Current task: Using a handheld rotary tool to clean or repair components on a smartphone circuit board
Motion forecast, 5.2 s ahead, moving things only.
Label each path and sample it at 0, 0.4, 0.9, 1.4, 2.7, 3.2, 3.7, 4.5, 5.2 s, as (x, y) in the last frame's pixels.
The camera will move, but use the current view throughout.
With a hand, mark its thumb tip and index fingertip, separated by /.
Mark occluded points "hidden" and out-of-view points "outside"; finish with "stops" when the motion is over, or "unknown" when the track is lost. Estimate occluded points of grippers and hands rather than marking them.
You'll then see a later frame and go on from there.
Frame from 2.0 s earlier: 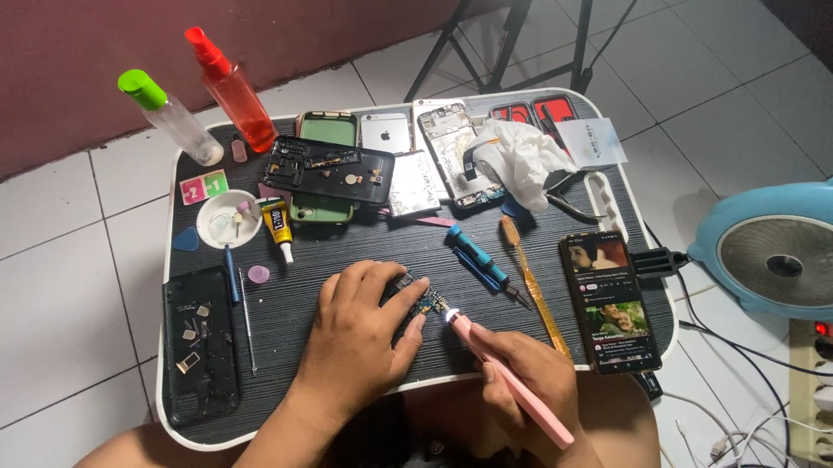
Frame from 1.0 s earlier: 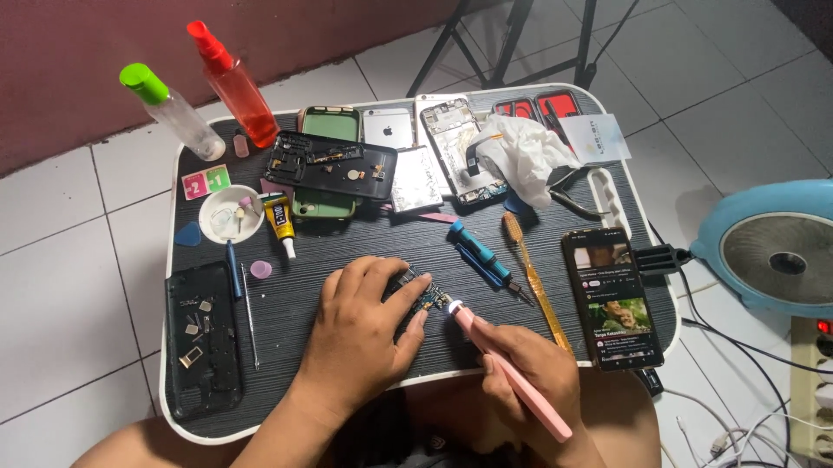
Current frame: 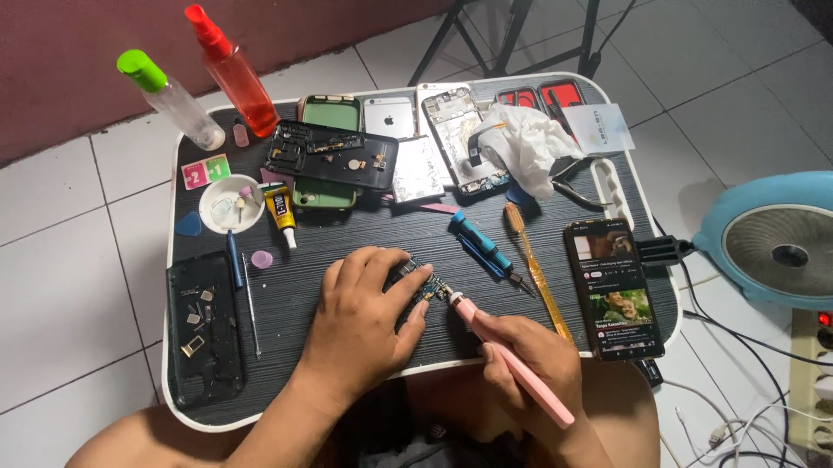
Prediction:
right hand: (492, 348)/(479, 315) (490, 346)/(478, 316) (489, 345)/(478, 315) (488, 348)/(477, 318) (477, 332)/(478, 314) (464, 328)/(459, 327) (464, 328)/(457, 325) (469, 336)/(464, 333) (469, 335)/(463, 336)

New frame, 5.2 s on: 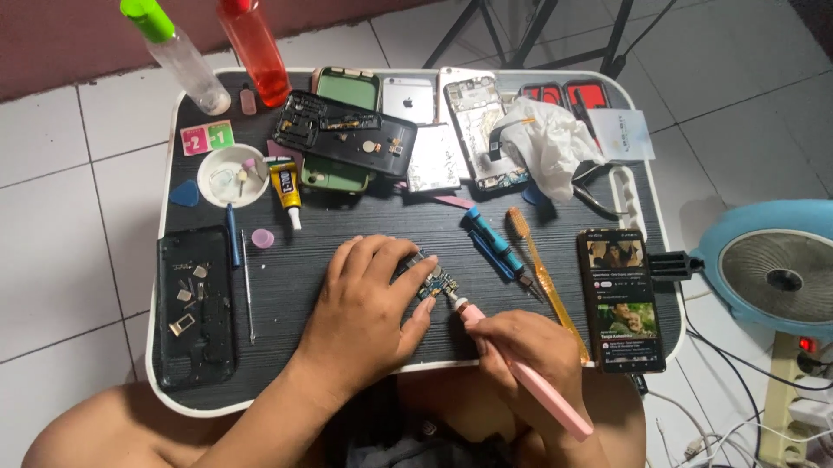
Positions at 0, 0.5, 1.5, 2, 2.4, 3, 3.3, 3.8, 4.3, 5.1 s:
right hand: (478, 333)/(472, 334) (478, 334)/(471, 331) (475, 332)/(469, 329) (479, 330)/(472, 324) (479, 328)/(473, 323) (476, 327)/(471, 321) (474, 329)/(469, 325) (477, 325)/(471, 319) stops

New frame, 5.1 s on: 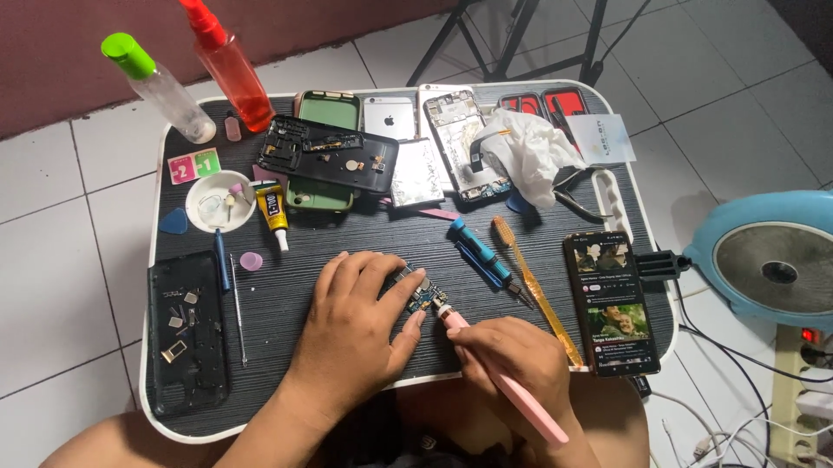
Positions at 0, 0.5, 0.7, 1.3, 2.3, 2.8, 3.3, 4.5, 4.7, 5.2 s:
right hand: (457, 342)/(451, 337) (459, 340)/(453, 333) (460, 337)/(454, 329) (458, 340)/(454, 333) (459, 337)/(454, 329) (459, 334)/(453, 329) (458, 336)/(453, 328) (453, 336)/(449, 329) (452, 337)/(449, 327) (459, 343)/(468, 321)

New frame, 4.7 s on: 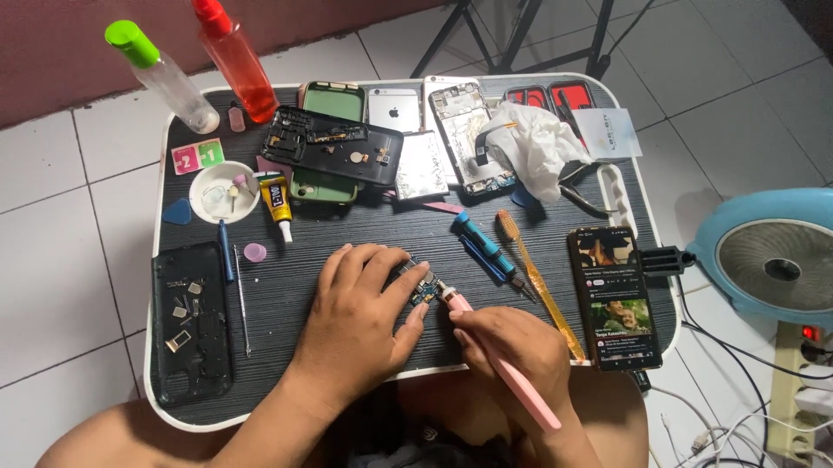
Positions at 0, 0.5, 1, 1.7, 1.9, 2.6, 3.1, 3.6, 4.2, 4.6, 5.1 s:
left hand: (424, 308)/(423, 267) (410, 301)/(418, 253) (416, 300)/(413, 258) stops
right hand: (456, 330)/(452, 320) (462, 336)/(471, 314) (467, 337)/(469, 320) (467, 335)/(468, 316) (466, 335)/(470, 317) (464, 334)/(465, 312) stops

